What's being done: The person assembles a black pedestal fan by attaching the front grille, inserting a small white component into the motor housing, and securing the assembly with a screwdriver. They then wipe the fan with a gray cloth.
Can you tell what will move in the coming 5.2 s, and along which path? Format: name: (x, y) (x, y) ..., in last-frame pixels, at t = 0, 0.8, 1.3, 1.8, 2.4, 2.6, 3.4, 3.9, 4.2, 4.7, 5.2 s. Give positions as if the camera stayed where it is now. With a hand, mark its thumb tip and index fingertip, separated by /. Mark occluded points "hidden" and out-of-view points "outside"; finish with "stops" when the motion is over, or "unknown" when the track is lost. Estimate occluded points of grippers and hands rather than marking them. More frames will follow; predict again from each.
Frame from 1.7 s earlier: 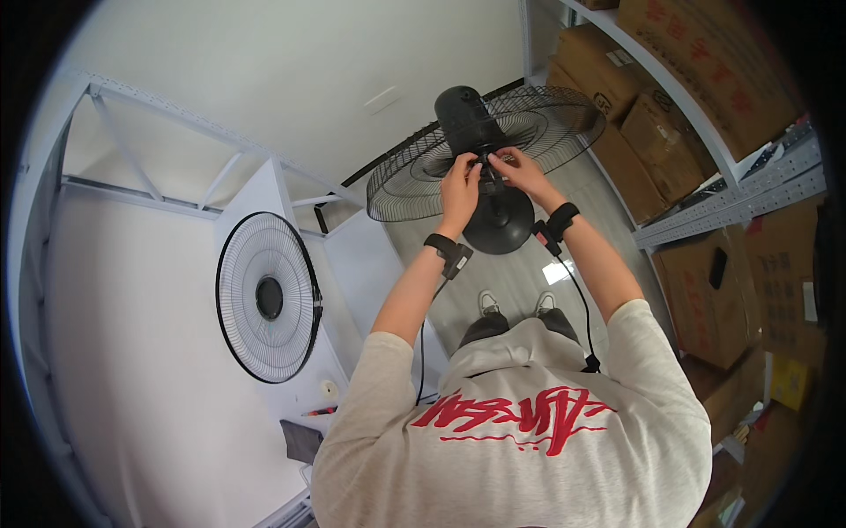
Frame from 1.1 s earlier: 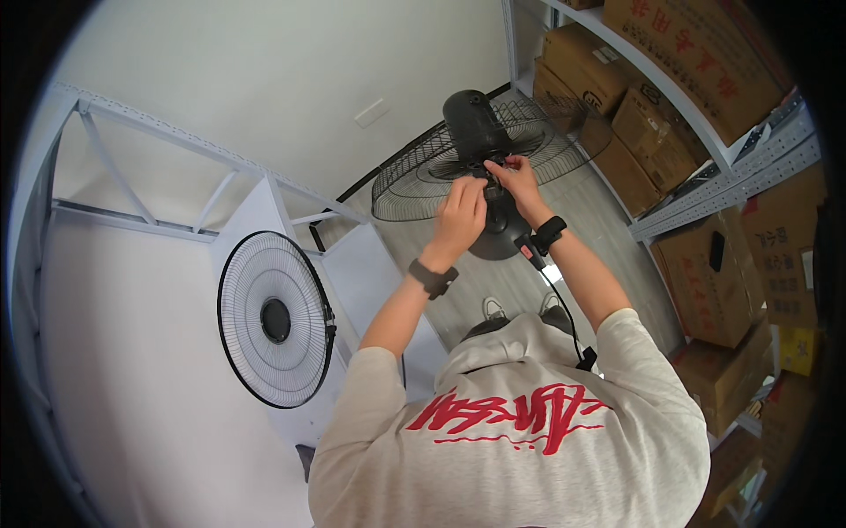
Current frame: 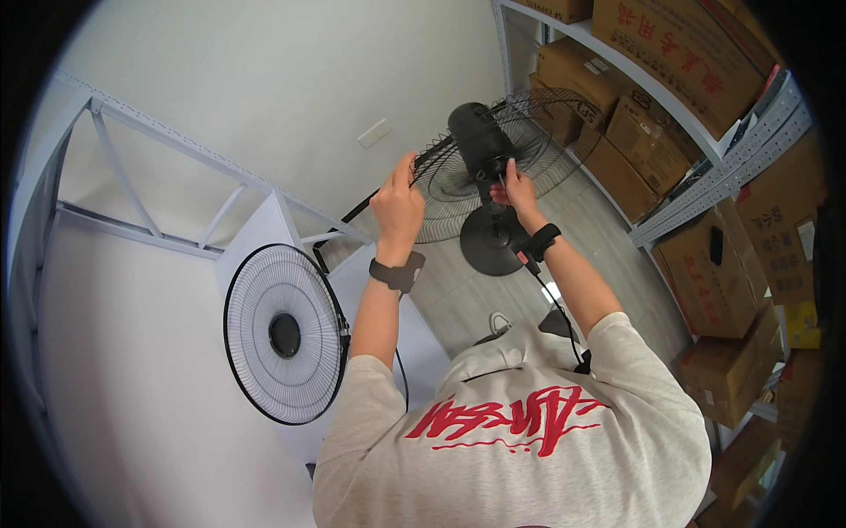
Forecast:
right hand: (502, 160)/(499, 176) (482, 175)/(512, 163) (501, 156)/(499, 177) (511, 155)/(505, 171) (497, 160)/(509, 166) (504, 155)/(498, 172) (506, 158)/(498, 173) (505, 157)/(497, 171) (507, 157)/(494, 171) (511, 157)/(495, 169) (504, 157)/(495, 172)

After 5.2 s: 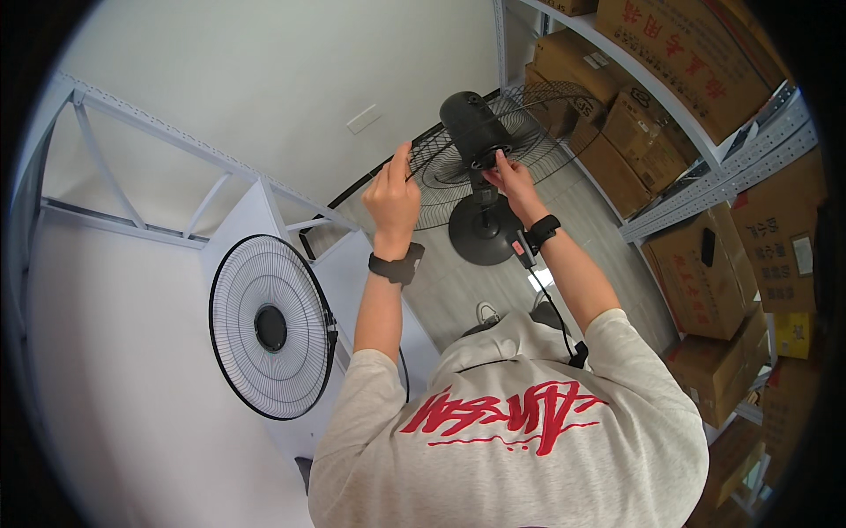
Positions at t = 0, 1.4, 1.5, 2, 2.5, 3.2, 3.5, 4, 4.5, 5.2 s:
left hand: (397, 169)/(404, 144) (384, 191)/(374, 166) (381, 194)/(376, 167) (393, 195)/(378, 173) (381, 201)/(376, 170) (380, 196)/(376, 170) (380, 200)/(381, 173) (403, 195)/(400, 168) (409, 181)/(414, 149) (400, 182)/(391, 151)
right hand: (498, 149)/(488, 164) (583, 141)/(579, 133) (586, 143)/(588, 128) (593, 126)/(588, 116) (590, 120)/(586, 99) (595, 133)/(593, 125) (599, 126)/(597, 123) (591, 103)/(593, 102) (588, 87)/(590, 87) (586, 97)/(585, 89)

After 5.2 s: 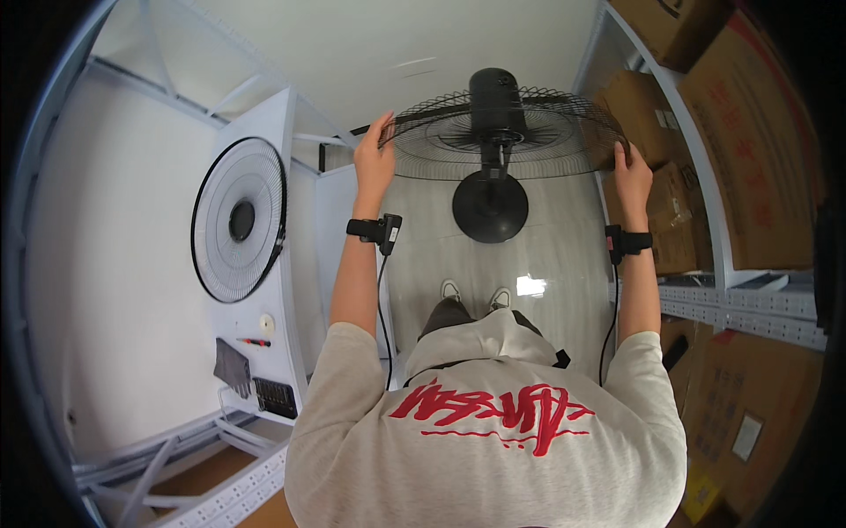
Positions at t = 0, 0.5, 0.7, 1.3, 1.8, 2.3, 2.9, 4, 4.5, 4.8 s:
small white round knob: (267, 323) (267, 323) (267, 323) (267, 323) (267, 323) (276, 314) (471, 217) (514, 177) (509, 173) (519, 175)
left hand: (387, 142)/(389, 112) (335, 215)/(321, 188) (284, 250)/(274, 234) (233, 304)/(216, 305) (239, 297)/(227, 296) (293, 318)/(278, 305) (479, 212)/(470, 176) (424, 146)/(425, 113) stops
right hand: (619, 145)/(625, 137) (470, 171)/(449, 162) (368, 194)/(350, 183) (291, 163)/(315, 144) (303, 163)/(302, 136) (295, 218)/(281, 199) (462, 232)/(468, 192) (509, 175)/(531, 170) (498, 173)/(531, 164) (516, 171)/(538, 176)

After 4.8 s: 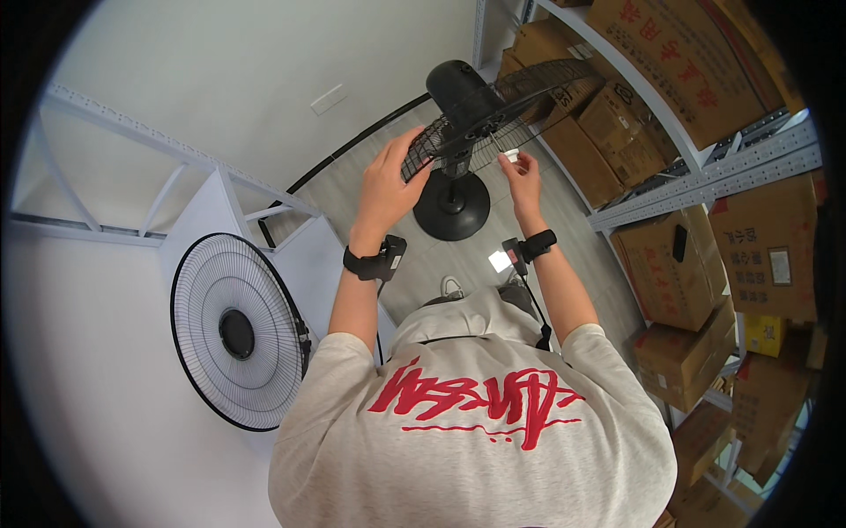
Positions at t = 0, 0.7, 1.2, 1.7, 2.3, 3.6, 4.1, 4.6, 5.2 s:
right hand: (500, 154)/(516, 151) (512, 157)/(509, 157) (513, 156)/(508, 159) (510, 157)/(510, 156) (511, 155)/(508, 160) (517, 156)/(501, 164) stops

